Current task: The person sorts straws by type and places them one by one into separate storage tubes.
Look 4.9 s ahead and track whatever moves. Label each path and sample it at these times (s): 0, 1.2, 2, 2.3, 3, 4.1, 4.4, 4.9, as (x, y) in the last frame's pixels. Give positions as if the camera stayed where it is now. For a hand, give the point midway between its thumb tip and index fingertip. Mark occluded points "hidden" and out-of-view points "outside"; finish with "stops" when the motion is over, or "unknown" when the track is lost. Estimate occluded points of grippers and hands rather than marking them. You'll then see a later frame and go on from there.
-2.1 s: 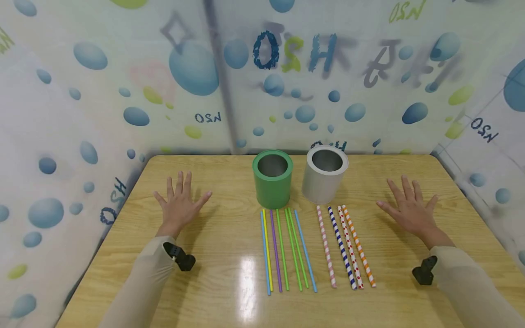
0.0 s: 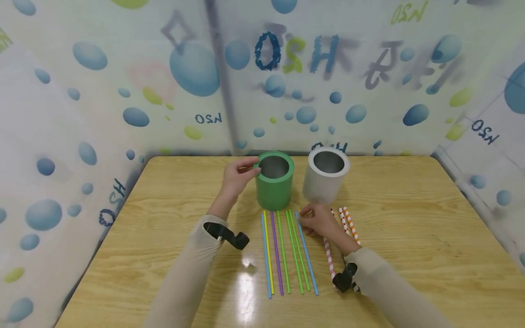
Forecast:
blue plastic straw: (306, 252) (307, 253) (312, 240) (307, 225) (293, 170) (270, 162) (270, 174) (270, 174)
right hand: (296, 219) (294, 224) (299, 207) (297, 191) (283, 138) (257, 133) (259, 150) (259, 154)

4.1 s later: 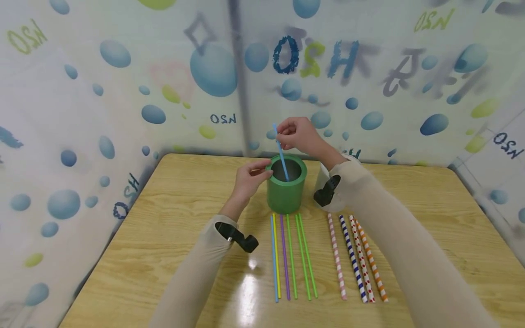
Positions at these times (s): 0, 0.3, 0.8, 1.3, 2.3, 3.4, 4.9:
blue plastic straw: (284, 164) (283, 176) stops
right hand: (272, 135) (273, 152) (273, 156) (272, 156) (294, 184) (301, 223) (298, 224)

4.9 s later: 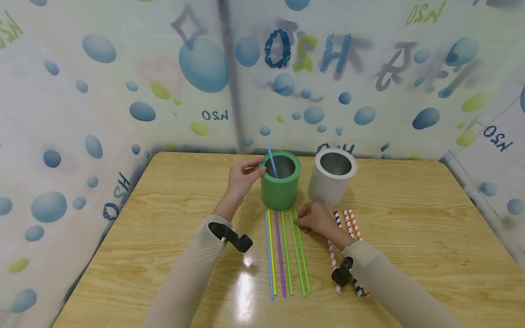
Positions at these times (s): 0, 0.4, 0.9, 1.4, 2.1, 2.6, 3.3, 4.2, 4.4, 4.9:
green plastic straw: (302, 251) (308, 249) (309, 249) (308, 237) (305, 203) (297, 170) (284, 125) (278, 164) (279, 169) (277, 172)
right hand: (292, 221) (293, 221) (294, 220) (297, 207) (298, 176) (289, 142) (275, 95) (269, 137) (270, 146) (269, 152)

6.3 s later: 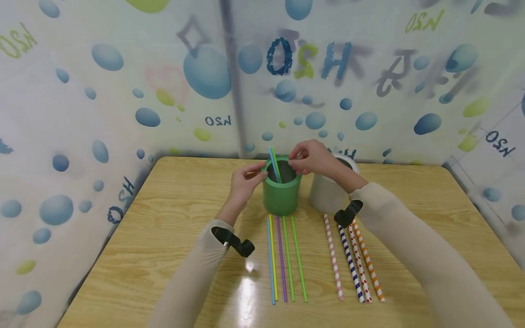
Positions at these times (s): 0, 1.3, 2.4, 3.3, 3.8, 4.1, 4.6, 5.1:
green plastic straw: (299, 258) (299, 258) (297, 258) (306, 255) (308, 254) (308, 246) (306, 226) (303, 205)
right hand: (285, 162) (291, 219) (288, 225) (290, 226) (292, 222) (294, 213) (296, 194) (293, 172)

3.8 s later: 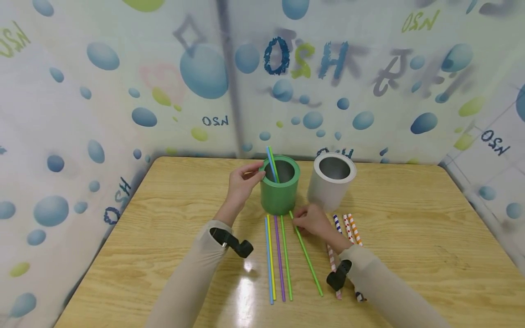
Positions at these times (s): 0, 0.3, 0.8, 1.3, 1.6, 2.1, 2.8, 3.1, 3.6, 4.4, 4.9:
green plastic straw: (306, 253) (306, 246) (304, 226) (300, 205) (298, 185) (292, 153) (284, 146) (282, 162) (281, 174) stops
right hand: (290, 221) (292, 213) (293, 194) (291, 172) (288, 153) (281, 120) (274, 114) (273, 132) (273, 151) stops

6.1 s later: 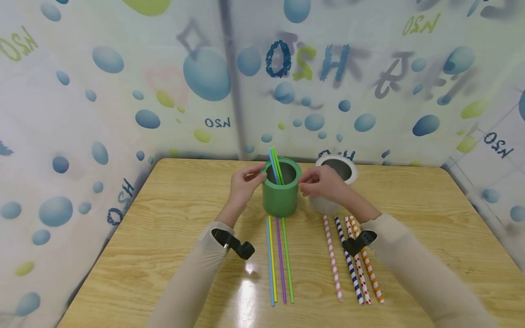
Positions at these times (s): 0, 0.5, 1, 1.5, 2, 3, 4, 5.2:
green plastic straw: (287, 260) (287, 260) (287, 260) (287, 260) (287, 260) (297, 258) (302, 250) (300, 186)
right hand: (295, 187) (289, 215) (283, 226) (280, 227) (279, 227) (280, 228) (284, 221) (289, 152)

